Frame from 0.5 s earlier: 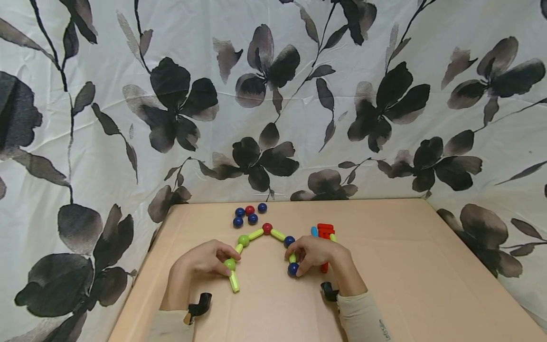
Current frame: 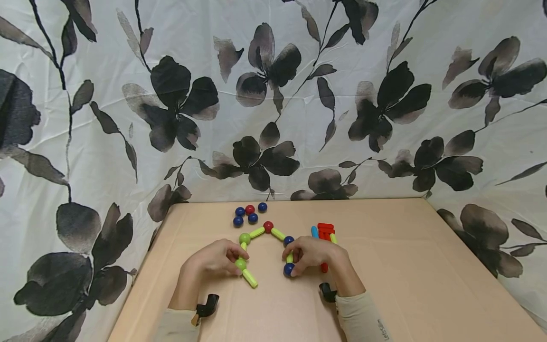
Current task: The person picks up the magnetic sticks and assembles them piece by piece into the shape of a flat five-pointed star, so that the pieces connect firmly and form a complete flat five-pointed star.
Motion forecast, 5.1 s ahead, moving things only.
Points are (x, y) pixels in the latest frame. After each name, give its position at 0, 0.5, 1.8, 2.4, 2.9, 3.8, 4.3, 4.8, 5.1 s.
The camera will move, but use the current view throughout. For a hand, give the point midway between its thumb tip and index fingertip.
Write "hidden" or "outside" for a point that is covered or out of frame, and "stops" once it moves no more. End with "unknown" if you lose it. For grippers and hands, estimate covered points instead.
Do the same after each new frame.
magnetic frame of green sticks and colored balls: (265, 247) (266, 249) (266, 250) (265, 259) (266, 260) (267, 268) stops
lime green magnetic stick: hidden hidden hidden hidden hidden (309, 247) (305, 244) (301, 231) (293, 224)
left hand: (242, 269) (249, 266) (272, 274) (259, 250) (258, 254) (257, 259) stops
right hand: (286, 270) (285, 269) (279, 268) (282, 275) (280, 275) (301, 234) (302, 248) (296, 234) (289, 223)

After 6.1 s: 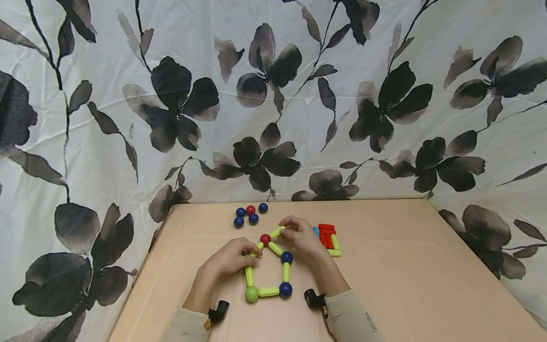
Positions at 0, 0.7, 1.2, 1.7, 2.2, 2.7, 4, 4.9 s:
light blue magnetic stick: (316, 232) (316, 232) (316, 232) (316, 232) (316, 232) (312, 232) (308, 237) (294, 238)
right hand: (279, 230) (280, 232) (281, 233) (295, 226) (313, 226) (307, 235) (304, 239) (290, 235)

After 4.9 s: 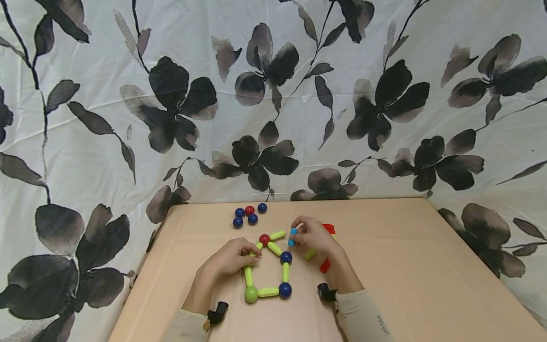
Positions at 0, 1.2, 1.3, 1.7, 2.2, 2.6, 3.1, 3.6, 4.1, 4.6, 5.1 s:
light blue magnetic stick: (292, 237) (287, 243) (287, 242) (287, 242) (287, 242) (287, 242) (287, 242) (287, 242) (287, 242) (284, 243) (282, 243)
dark blue magnetic ball: (262, 208) (262, 208) (262, 208) (262, 208) (261, 208) (266, 215) (287, 222) (291, 226) (290, 229) (284, 231) (279, 230)
right hand: (289, 235) (286, 236) (287, 231) (269, 219) (258, 210) (262, 218) (281, 224) (287, 227) (286, 228) (281, 233) (279, 246)

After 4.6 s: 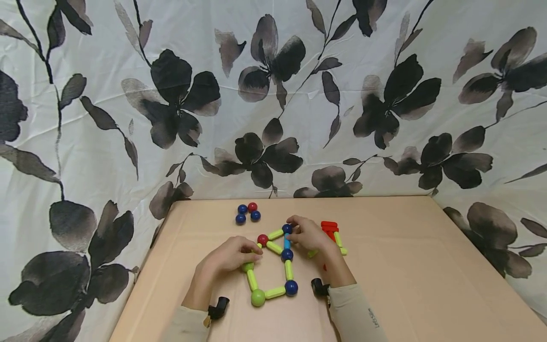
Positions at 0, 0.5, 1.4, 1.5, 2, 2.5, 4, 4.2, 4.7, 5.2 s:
magnetic frame of green sticks and colored balls: (269, 268) (271, 270) (280, 269) stops
lime green magnetic stick: (275, 235) (273, 236) (255, 242) (250, 244) hidden hidden hidden hidden hidden hidden
light blue magnetic stick: (287, 241) (285, 242) (268, 240) (262, 243) stops
dark blue magnetic ball: (287, 229) (283, 228) (257, 231) (250, 236) stops
lime green magnetic stick: (312, 254) (312, 254) hidden hidden hidden (310, 250) (295, 244) stops
right hand: (284, 231) (282, 244) (276, 248) (274, 249) (293, 250) (308, 253) (290, 245) (298, 234) (325, 253) (318, 261)

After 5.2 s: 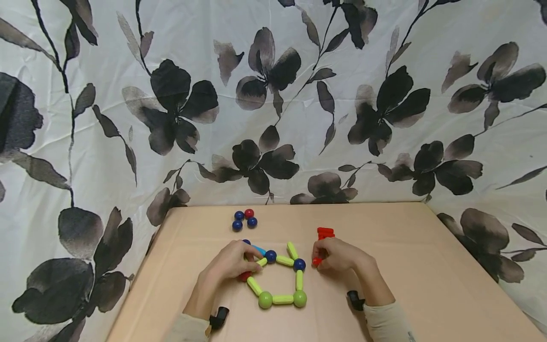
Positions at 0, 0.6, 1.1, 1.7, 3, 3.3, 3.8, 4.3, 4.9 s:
red magnetic stick: (318, 261) (294, 222) (283, 236) (280, 245) stops
dark blue magnetic ball: (252, 223) (252, 223) (252, 223) (252, 223) (252, 223) (252, 223) (252, 222) (260, 226) (287, 225)
right hand: (315, 266) (292, 222) (281, 235) (279, 241) (284, 238) (281, 226) (249, 223) (256, 230) (280, 226)

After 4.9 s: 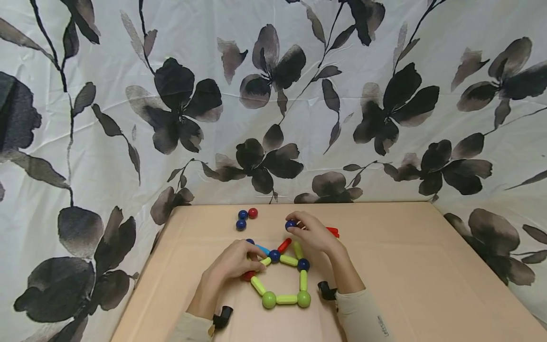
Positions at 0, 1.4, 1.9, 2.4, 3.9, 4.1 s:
lime green magnetic stick: hidden hidden hidden hidden (252, 289) (260, 298)
light blue magnetic stick: (263, 250) (263, 250) (263, 250) (263, 250) (253, 274) (255, 281)
dark blue magnetic ball: (250, 241) (250, 241) (250, 241) (251, 241) (237, 283) (243, 295)
lime green magnetic stick: (298, 250) (298, 250) (298, 250) (298, 248) (275, 242) (266, 243)
red magnetic stick: (285, 245) (285, 245) (285, 245) (286, 246) (264, 246) (259, 258)
dark blue magnetic ball: (291, 225) (294, 236) (295, 238) (295, 238) (262, 237) (252, 240)
right hand: (284, 226) (292, 237) (294, 242) (295, 266) (299, 261) (294, 253)

